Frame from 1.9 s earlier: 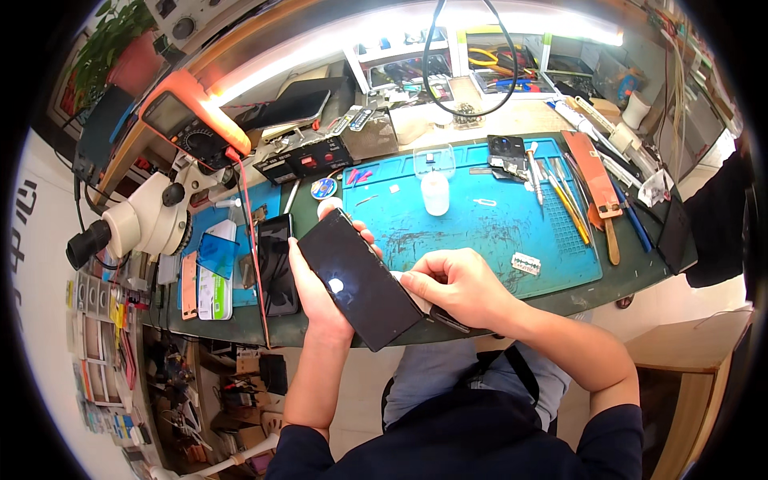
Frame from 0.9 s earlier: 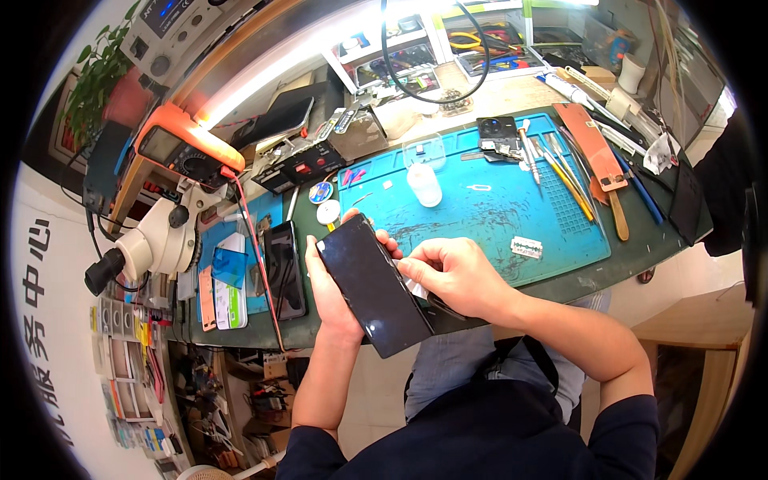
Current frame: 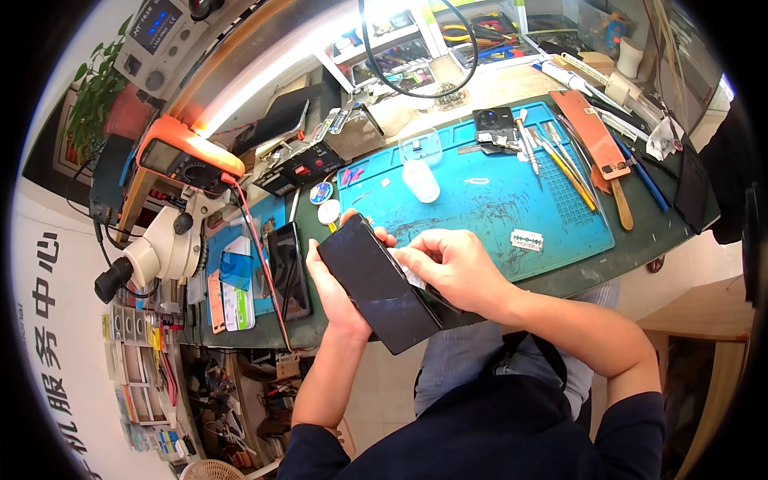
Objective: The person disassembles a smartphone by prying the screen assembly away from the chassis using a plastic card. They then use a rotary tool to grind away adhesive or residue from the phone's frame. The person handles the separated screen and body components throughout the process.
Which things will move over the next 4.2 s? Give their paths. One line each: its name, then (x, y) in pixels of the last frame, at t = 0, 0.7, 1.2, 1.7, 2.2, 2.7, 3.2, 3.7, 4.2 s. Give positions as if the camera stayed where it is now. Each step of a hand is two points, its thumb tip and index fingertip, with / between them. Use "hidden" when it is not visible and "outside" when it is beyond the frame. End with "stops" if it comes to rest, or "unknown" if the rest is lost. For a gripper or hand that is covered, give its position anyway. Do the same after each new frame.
black smartphone chassis: (380, 284) (377, 285) (364, 293) (365, 293) (365, 293) (352, 297) (342, 279) (369, 268) (386, 246)
copper-backed phone screen assembly: (378, 284) (374, 285) (363, 293) (364, 293) (363, 293) (351, 297) (339, 279) (366, 268) (379, 247)
white and blue plastic pry card: (416, 278) (414, 274) (411, 275) (409, 273) (410, 271) (407, 280) (476, 234) (504, 234) (504, 234)
left hand: (315, 239)/(352, 212) (317, 229)/(370, 209) (326, 223)/(382, 222) (323, 224)/(377, 219) (326, 223)/(381, 221) (337, 217)/(389, 237) (295, 211)/(347, 200) (283, 220)/(348, 164) (400, 300)/(394, 234)
right hand: (403, 257)/(410, 268) (403, 248)/(410, 263) (403, 257)/(410, 267) (402, 256)/(410, 268) (406, 254)/(411, 266) (402, 263)/(410, 272) (473, 228)/(479, 220) (410, 288)/(383, 294) (406, 313)/(405, 253)

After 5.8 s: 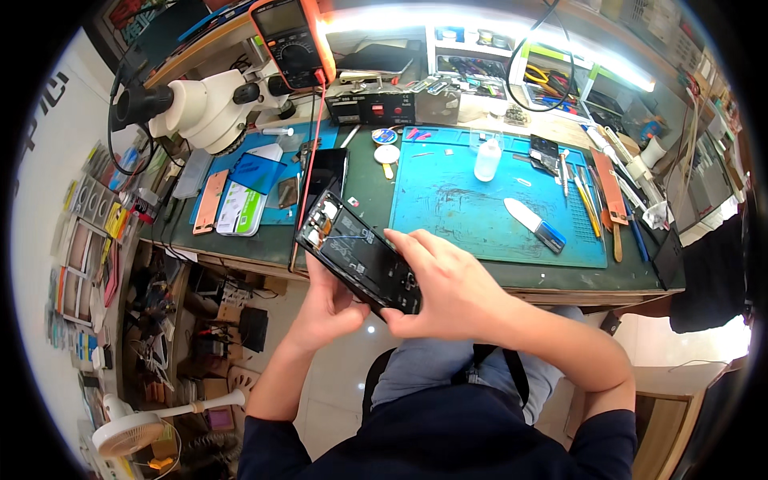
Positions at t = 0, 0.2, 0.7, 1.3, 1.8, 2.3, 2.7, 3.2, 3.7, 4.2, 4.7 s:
black smartphone chassis: (364, 257) (375, 261) (412, 285) (405, 281) (419, 253) (431, 194) (431, 199) (428, 198) (412, 192) (419, 194) (422, 191)
copper-backed phone screen assembly: hidden hidden hidden hidden (409, 252) (421, 196) (413, 197) (402, 199) (380, 197) stops
left hand: (360, 309)/(335, 229) (372, 316)/(344, 234) (324, 289)/(317, 272) (385, 326)/(429, 294) (407, 304)/(435, 267) (434, 260)/(421, 207) (430, 262)/(422, 204) (424, 265)/(410, 187) (415, 266)/(404, 190) (416, 266)/(404, 188) (413, 264)/(405, 195)
right hand: (393, 310)/(393, 235) (407, 312)/(399, 236) (460, 278)/(431, 219) (421, 241)/(388, 257) (437, 215)/(409, 227) (427, 204)/(423, 136) (421, 214)/(427, 131) (425, 241)/(421, 133) (411, 236)/(407, 132) (414, 239)/(412, 129) (417, 231)/(414, 128)

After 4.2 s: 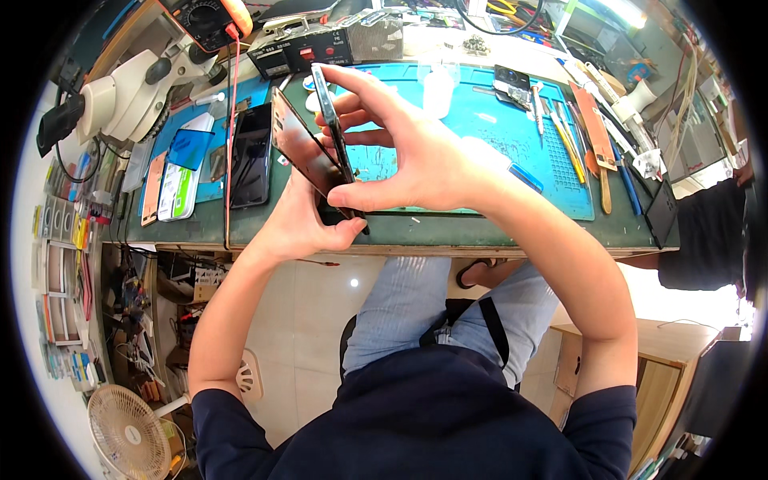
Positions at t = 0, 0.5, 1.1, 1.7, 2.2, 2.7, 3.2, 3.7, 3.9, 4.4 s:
black smartphone chassis: (337, 142) (343, 138) (343, 136) (332, 136) (326, 135) (351, 133) (356, 126) (352, 131) (361, 128) (379, 129)
copper-backed phone screen assembly: (307, 150) (312, 149) (319, 139) (306, 134) (292, 137) (306, 131) (317, 129) (314, 127) (318, 126) (323, 119)
left hand: (357, 228)/(339, 137) (353, 226)/(341, 145) (352, 218)/(345, 149) (345, 222)/(344, 176) (338, 221)/(343, 180) (332, 206)/(341, 178) (323, 199)/(344, 162) (310, 176)/(338, 157) (318, 173)/(343, 157) (330, 169)/(343, 165)
right hand: (339, 199)/(323, 64) (343, 189)/(327, 63) (336, 178)/(333, 64) (322, 169)/(331, 62) (316, 166)/(327, 60) (335, 154)/(343, 60) (337, 140)/(357, 56) (331, 128)/(344, 64) (345, 125)/(344, 68) (374, 103)/(353, 91)

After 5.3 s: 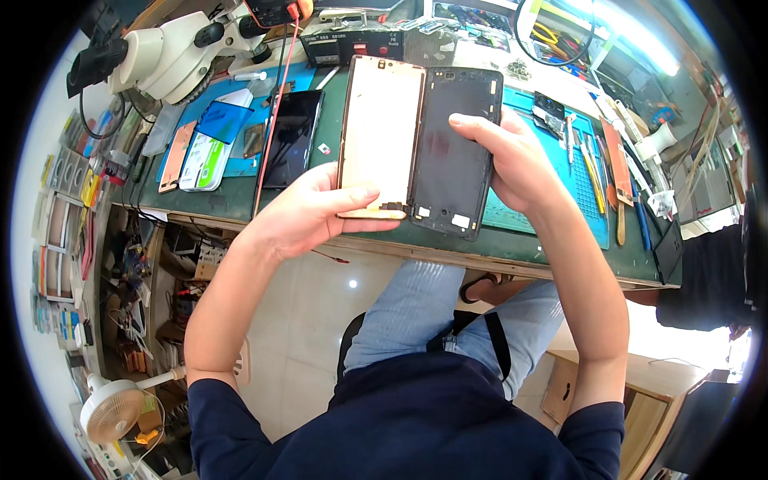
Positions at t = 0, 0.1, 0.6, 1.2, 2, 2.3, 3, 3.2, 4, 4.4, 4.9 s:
black smartphone chassis: (455, 154) (460, 155) (469, 166) (470, 167) (481, 162) (484, 168) (475, 162) (473, 162) (466, 182) (473, 176) (475, 177)
copper-backed phone screen assembly: (380, 137) (384, 142) (382, 148) (385, 148) (388, 140) (399, 143) (383, 137) (382, 141) (392, 143) (377, 150) (377, 156)
left hand: (377, 184)/(394, 176) (368, 178)/(391, 179) (360, 181)/(395, 184) (368, 214)/(395, 190) (372, 221)/(397, 191) (382, 222)/(402, 192) (390, 203)/(393, 182) (391, 203)/(394, 182) (377, 219)/(379, 190) (387, 242)/(385, 179) (391, 247)/(385, 185)
right hand: (456, 119)/(436, 113) (460, 121)/(440, 115) (467, 130)/(445, 123) (464, 130)/(443, 124) (481, 130)/(460, 120) (493, 135)/(471, 122) (476, 128)/(453, 110) (473, 131)/(449, 111) (475, 145)/(448, 127) (481, 141)/(456, 117) (480, 141)/(455, 121)

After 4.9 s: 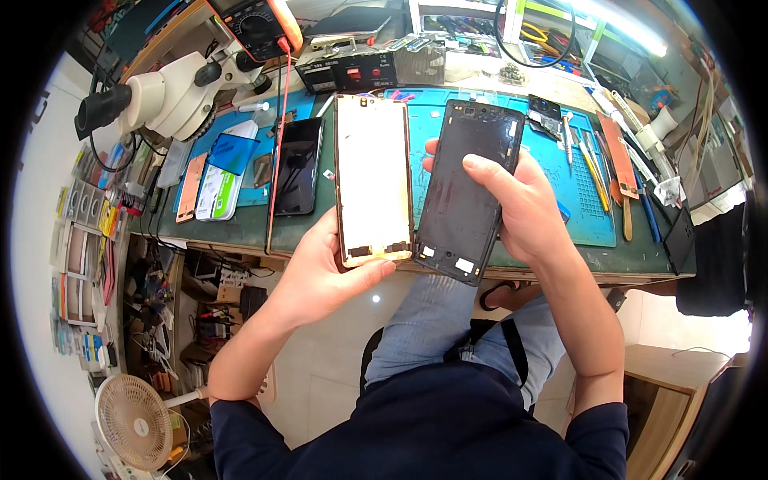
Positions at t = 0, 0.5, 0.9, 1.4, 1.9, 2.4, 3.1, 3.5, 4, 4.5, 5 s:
black smartphone chassis: (468, 192) (465, 193) (460, 193) (460, 195) (465, 193) (448, 202) (439, 202) (479, 178) (444, 190) (446, 184) (446, 184)
copper-backed phone screen assembly: (374, 180) (377, 171) (382, 166) (414, 220) (360, 168) (336, 185) (326, 228) (309, 243) (350, 219) (384, 208) (528, 231)
left hand: (394, 265)/(385, 206) (397, 249)/(381, 202) (391, 245)/(378, 204) (392, 242)/(398, 192) (375, 237)/(376, 205) (351, 250)/(353, 216) (337, 301)/(343, 263) (330, 309)/(328, 274) (373, 303)/(362, 269) (397, 292)/(386, 249) (457, 316)/(471, 311)
right hand: (469, 157)/(445, 139) (469, 158)/(442, 139) (467, 159)/(440, 143) (463, 160)/(444, 144) (471, 164)/(447, 142) (460, 165)/(427, 152) (445, 165)/(418, 154) (471, 154)/(460, 147) (421, 175)/(427, 144) (410, 240)/(404, 220) (554, 251)/(546, 227)

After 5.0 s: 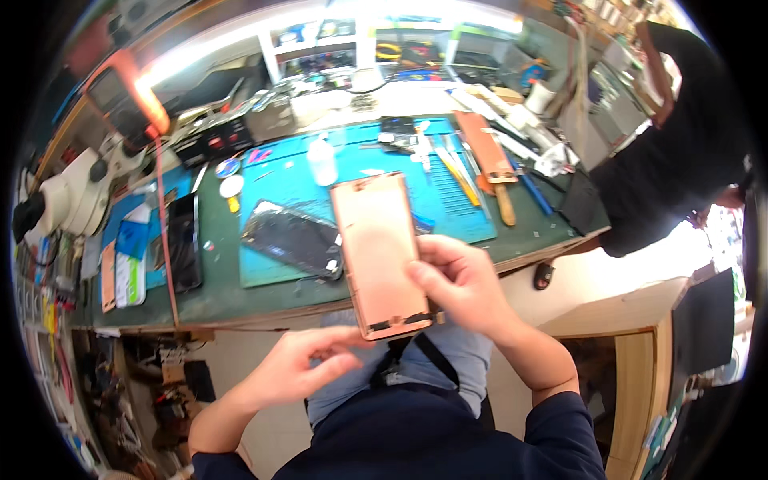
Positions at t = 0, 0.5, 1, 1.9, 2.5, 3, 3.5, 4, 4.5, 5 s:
black smartphone chassis: (294, 240) (294, 240) (294, 240) (294, 240) (290, 236) (301, 240) (339, 220) (327, 225) stops
copper-backed phone screen assembly: (382, 256) (578, 204) (572, 199) stops
white and blue plastic pry card: (422, 224) (422, 224) (422, 224) (422, 224) (422, 224) (380, 213) (451, 174) (444, 189) stops
small translucent white squeeze bottle: (323, 162) (323, 162) (323, 162) (423, 87) hidden hidden hidden hidden hidden hidden
left hand: (345, 348)/(361, 340) (246, 304)/(259, 298) (255, 330)/(280, 317) (265, 274)/(256, 229) (303, 299)/(292, 292) (296, 274)/(289, 209) (327, 251)/(326, 188) (257, 301)/(334, 276) (96, 333)/(89, 330) (94, 294)/(85, 291)
right hand: (419, 265)/(408, 245) (592, 200)/(598, 194) (351, 220)/(353, 162) (417, 96)/(433, 77) (337, 291)/(329, 222) (378, 246)/(371, 196) (444, 194)/(455, 182) (318, 374)/(301, 335) (405, 274)/(406, 240) (395, 274)/(397, 243)

